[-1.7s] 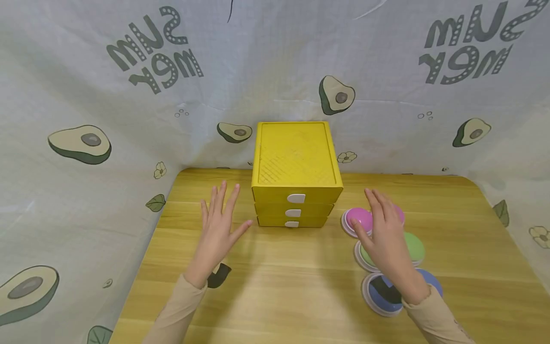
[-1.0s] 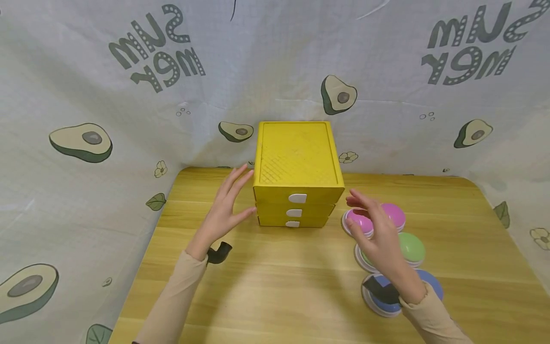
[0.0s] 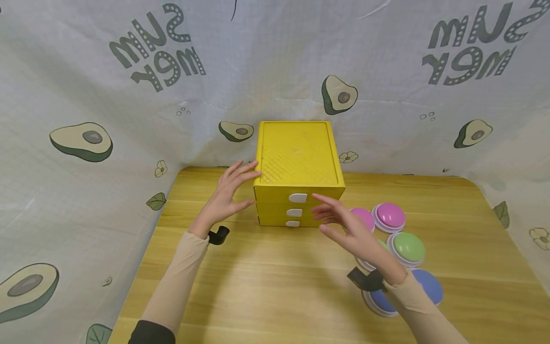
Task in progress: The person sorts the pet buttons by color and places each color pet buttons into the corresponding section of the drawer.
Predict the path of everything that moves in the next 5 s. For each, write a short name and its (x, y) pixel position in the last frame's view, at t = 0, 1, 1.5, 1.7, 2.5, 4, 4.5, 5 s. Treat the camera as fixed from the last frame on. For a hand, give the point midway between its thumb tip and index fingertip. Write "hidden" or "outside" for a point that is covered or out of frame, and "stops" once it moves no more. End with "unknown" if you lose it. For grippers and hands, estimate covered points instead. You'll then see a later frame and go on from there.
yellow plastic drawer with white handle: (299, 196) (299, 196) (298, 198) (299, 203) (300, 220) (301, 230) stops
right hand: (327, 212) (313, 207) (312, 210) (312, 215) (315, 242) (318, 261) (323, 264) (359, 267)

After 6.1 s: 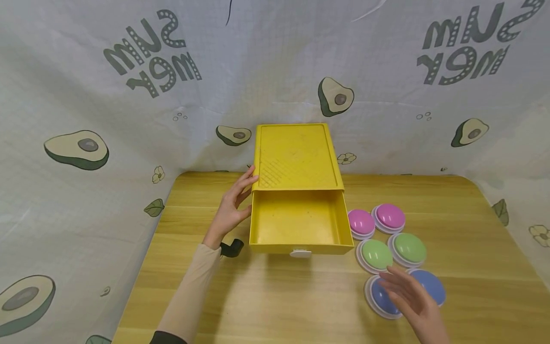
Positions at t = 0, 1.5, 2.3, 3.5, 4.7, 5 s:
blue pet button: (384, 296) (388, 296) (390, 289) (373, 231) (290, 216) (279, 217)
right hand: (401, 284) (399, 294) (403, 285) (386, 229) (297, 214) (286, 215)

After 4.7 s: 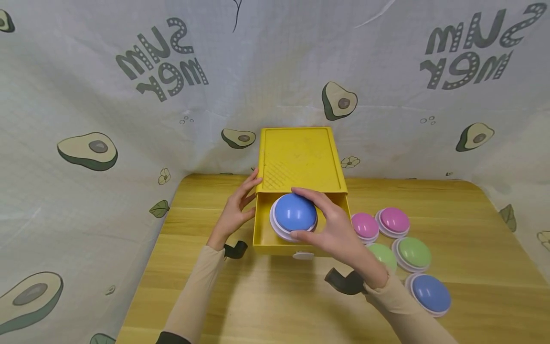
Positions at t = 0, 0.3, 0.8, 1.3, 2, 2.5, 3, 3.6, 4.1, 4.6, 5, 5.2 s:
blue pet button: (293, 217) (283, 218) (279, 221) (279, 229) stops
right hand: (301, 215) (290, 216) (284, 218) (284, 220) (309, 214) (340, 213) (375, 216) (419, 230) (443, 246) (455, 266) (457, 280) (455, 283)

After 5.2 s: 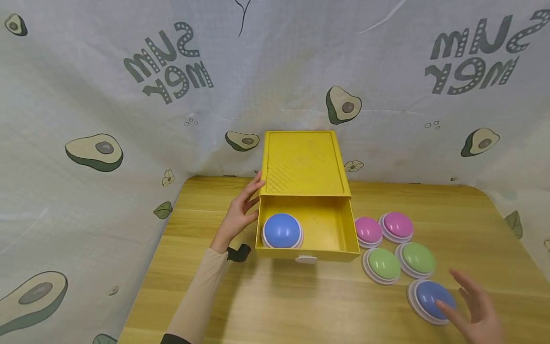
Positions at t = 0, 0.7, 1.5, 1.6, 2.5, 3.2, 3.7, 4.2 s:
blue pet button: (432, 301) (433, 300) (433, 300) (433, 300) (436, 272) (420, 247) (390, 229) (348, 221)
right hand: (460, 290) (447, 293) (447, 294) (447, 294) (454, 270) (439, 241) (406, 226) (362, 218)

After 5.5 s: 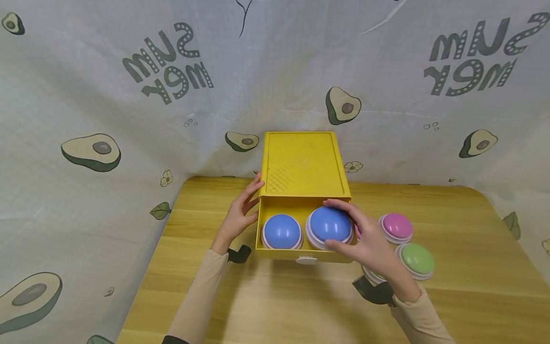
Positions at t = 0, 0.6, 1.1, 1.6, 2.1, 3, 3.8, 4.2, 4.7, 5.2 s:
yellow plastic drawer with white handle: (307, 239) (307, 239) (307, 239) (307, 239) (307, 239) (307, 239) (306, 233) (306, 225) (305, 214) (305, 206)
right hand: (336, 224) (338, 225) (353, 229) (355, 258) (332, 289) (324, 278) (322, 266) (321, 250) (318, 232) (316, 222)

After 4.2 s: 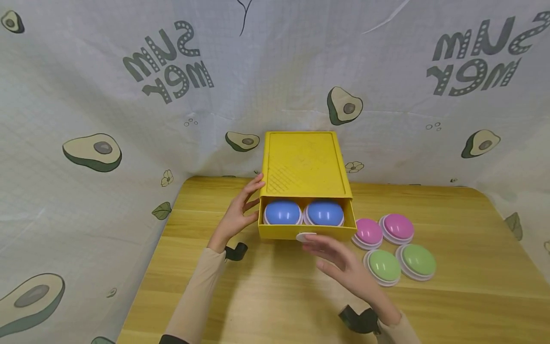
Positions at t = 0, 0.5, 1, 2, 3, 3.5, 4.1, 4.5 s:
yellow plastic drawer with white handle: (307, 226) (306, 215) (306, 207) stops
right hand: (322, 251) (319, 233) (316, 223) (316, 220) (324, 238) (317, 236) (312, 232) (313, 235)

